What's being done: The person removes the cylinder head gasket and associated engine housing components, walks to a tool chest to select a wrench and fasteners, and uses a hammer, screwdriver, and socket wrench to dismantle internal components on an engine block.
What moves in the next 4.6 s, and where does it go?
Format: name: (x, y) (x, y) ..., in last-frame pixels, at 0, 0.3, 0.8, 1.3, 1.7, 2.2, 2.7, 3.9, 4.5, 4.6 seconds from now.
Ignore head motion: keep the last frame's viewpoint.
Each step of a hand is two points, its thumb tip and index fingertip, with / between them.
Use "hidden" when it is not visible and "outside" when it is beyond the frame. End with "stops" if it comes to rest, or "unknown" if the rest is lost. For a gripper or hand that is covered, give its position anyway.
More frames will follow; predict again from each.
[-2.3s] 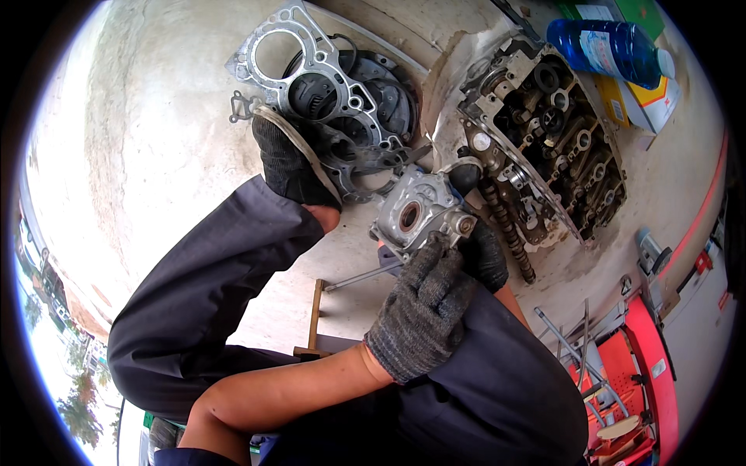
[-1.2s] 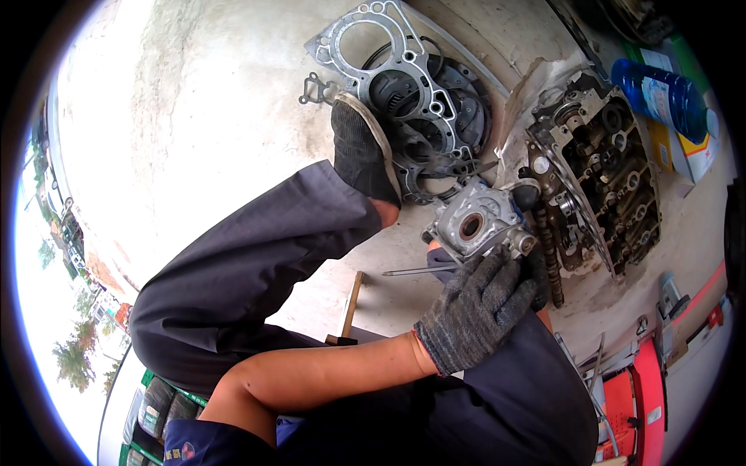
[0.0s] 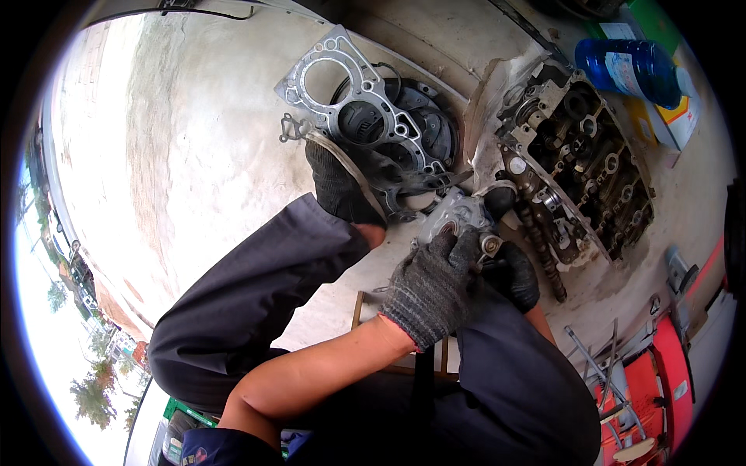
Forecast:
aluminium oil pump housing: (457, 221) (422, 181) (387, 81) (349, 102) stops
orange and black screwdriver: (448, 273) (457, 270) (467, 258) (507, 271) (496, 268) hidden hidden hidden hidden hidden
left hand: (478, 275)/(467, 224) (405, 210)/(397, 150) (344, 60)/(337, 62) (278, 84)/(267, 64) (494, 169)/(513, 141) (570, 166)/(575, 158) (405, 179)/(409, 172) (420, 242)/(417, 226) (403, 244)/(401, 235) (400, 245)/(398, 237)
right hand: (488, 263)/(489, 254) (501, 255)/(498, 248) (525, 243)/(503, 243) (543, 273)/(526, 269) (511, 310)/(496, 301) (478, 340)/(462, 335) (466, 319)/(461, 315) (479, 295)/(479, 288) (477, 294)/(487, 285) (478, 292)/(487, 283)

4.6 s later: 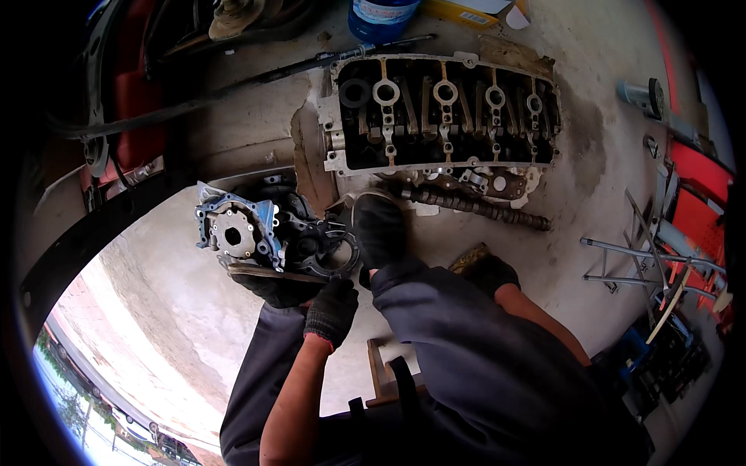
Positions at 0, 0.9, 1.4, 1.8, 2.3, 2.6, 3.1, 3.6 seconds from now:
left hand: (353, 294)/(352, 287) (345, 295)/(344, 291) (328, 345)/(325, 335) outside/(268, 461) (344, 432)/(325, 377) (498, 389)/(487, 355) (533, 356)/(523, 335) (505, 343)/(495, 327)
right hand: (466, 277)/(473, 262) (471, 268)/(476, 266) (473, 267)/(475, 255) (484, 307)/(485, 299) (589, 339)/(579, 328) unknown

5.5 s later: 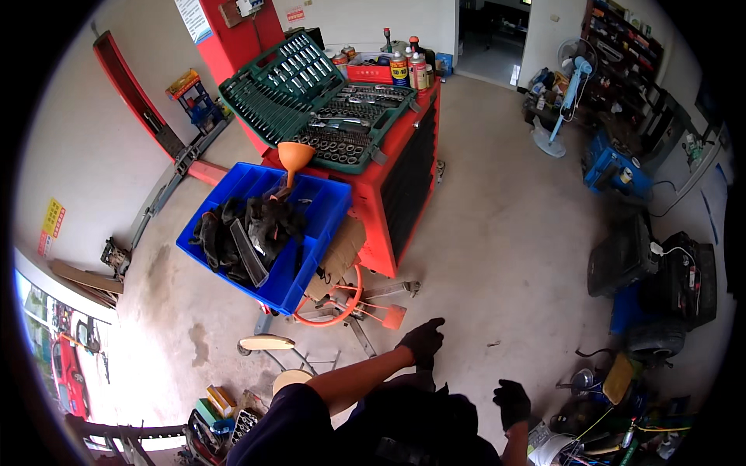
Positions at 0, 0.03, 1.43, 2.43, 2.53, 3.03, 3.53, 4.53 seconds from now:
left hand: (440, 336)/(440, 320) (444, 328)/(444, 312) (366, 170)/(361, 169) (355, 176)/(355, 181) (356, 173)/(355, 176) (366, 167)/(362, 166) (379, 170)/(374, 168) (355, 102)/(347, 107)
right hand: (504, 391)/(505, 382) (512, 381)/(513, 373) (390, 108)/(386, 108) (391, 91)/(388, 89) (395, 91)/(391, 87) (381, 88)/(379, 89) (378, 111)/(375, 106) (373, 112)/(371, 114)

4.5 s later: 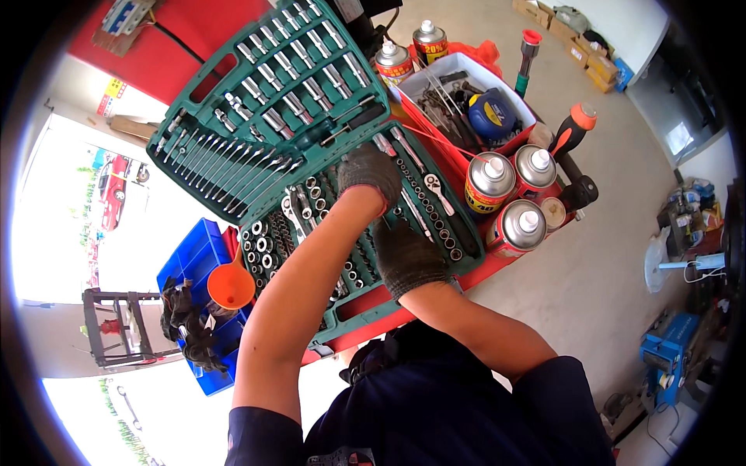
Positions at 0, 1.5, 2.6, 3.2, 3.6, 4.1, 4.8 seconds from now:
ratchet wrench with dark grip: hidden (375, 283) (298, 400) outside (216, 452) (181, 435) (171, 373)
steel socket extension bar: (416, 214) (290, 269) hidden outside (222, 457) (177, 443) (187, 380)
small chrome socket: hidden hidden (295, 401) outside (220, 445) (186, 431) hidden
left hand: (388, 171)/(378, 165) (342, 270)/(355, 260) (300, 402)/(290, 387) outside (201, 464)/(198, 459) (168, 440)/(166, 436) (181, 380)/(181, 377)
right hand: (386, 238)/(389, 230) (403, 308)/(373, 265) (302, 401)/(296, 381) outside (215, 441)/(220, 444) (184, 427)/(186, 430) (178, 376)/(174, 366)

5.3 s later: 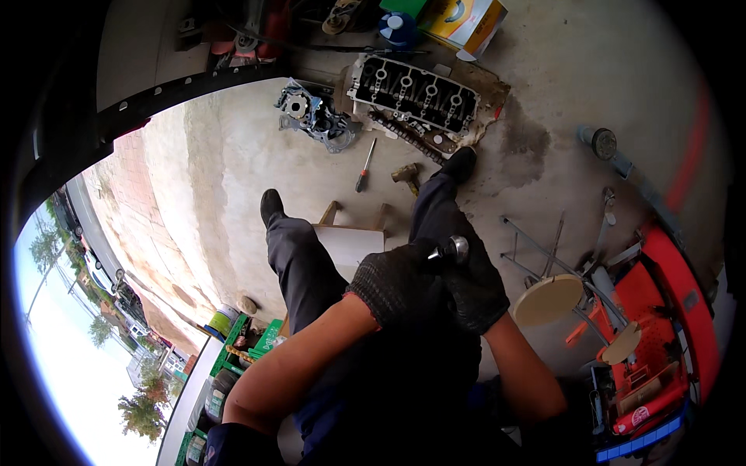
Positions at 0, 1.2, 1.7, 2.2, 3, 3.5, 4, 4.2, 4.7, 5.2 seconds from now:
ratchet wrench with dark grip: (457, 259) (329, 244) (368, 277) (397, 207) hidden hidden (364, 112) hidden hidden hidden
steel socket extension bar: (432, 253) hidden (324, 239) (373, 156) hidden hidden hidden hidden hidden hidden
small chrome socket: hidden hidden (279, 232) (347, 146) hidden hidden hidden hidden hidden hidden
left hand: (430, 266)/(431, 251) (324, 213)/(317, 198) (351, 252)/(352, 250) (405, 180)/(417, 161) (375, 154)/(382, 142) (348, 115)/(347, 101) (353, 112)/(356, 93) (365, 79)/(371, 58) (389, 54)/(396, 45) (373, 64)/(372, 45)
right hand: (438, 259)/(453, 221) (312, 235)/(308, 214) (363, 272)/(354, 256) (415, 174)/(406, 165) (371, 79)/(388, 70) (347, 76)/(350, 73) (349, 86)/(365, 82) (384, 80)/(389, 71) (390, 74)/(394, 71) (389, 66)/(388, 57)

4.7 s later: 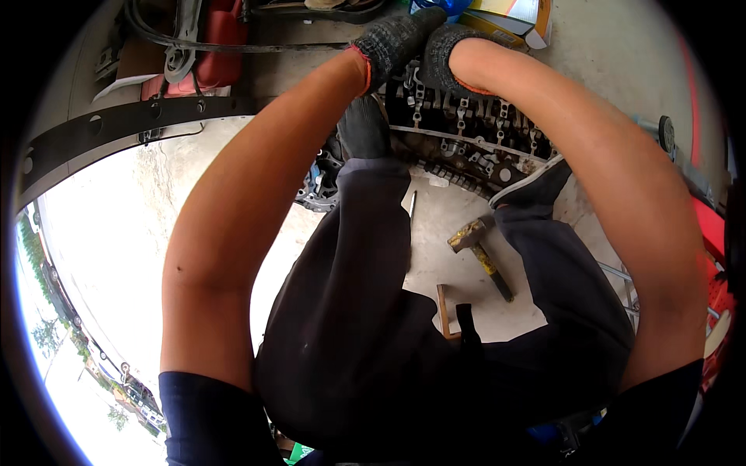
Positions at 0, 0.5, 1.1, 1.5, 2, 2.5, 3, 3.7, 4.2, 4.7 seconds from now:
ratchet wrench with dark grip: hidden hidden (469, 57) (480, 75) (505, 106) (550, 129) (531, 150) (514, 118) (470, 101) (459, 70)
steel socket extension bar: hidden hidden (416, 64) (425, 66) (448, 77) (488, 81) (475, 100) (458, 79) hidden hidden
small chrome socket: hidden hidden (410, 86) (413, 84) (416, 88) (438, 81) (428, 94) (414, 84) hidden hidden
left hand: (444, 32)/(445, 22) (411, 57)/(409, 19) (399, 119)/(401, 104) (414, 122)/(410, 122) (412, 124)/(406, 120) (424, 120)/(412, 124) (416, 118)/(409, 114) (406, 111)/(403, 109) (387, 77)/(381, 66) (438, 45)/(450, 32)
right hand: (438, 75)/(440, 70) (444, 55)/(435, 43) (486, 74)/(485, 61) (480, 96)/(487, 88) (489, 122)/(490, 121) (533, 150)/(526, 136) (514, 156)/(509, 153) (496, 128)/(497, 130) (477, 118)/(487, 108) (467, 120)/(444, 105)

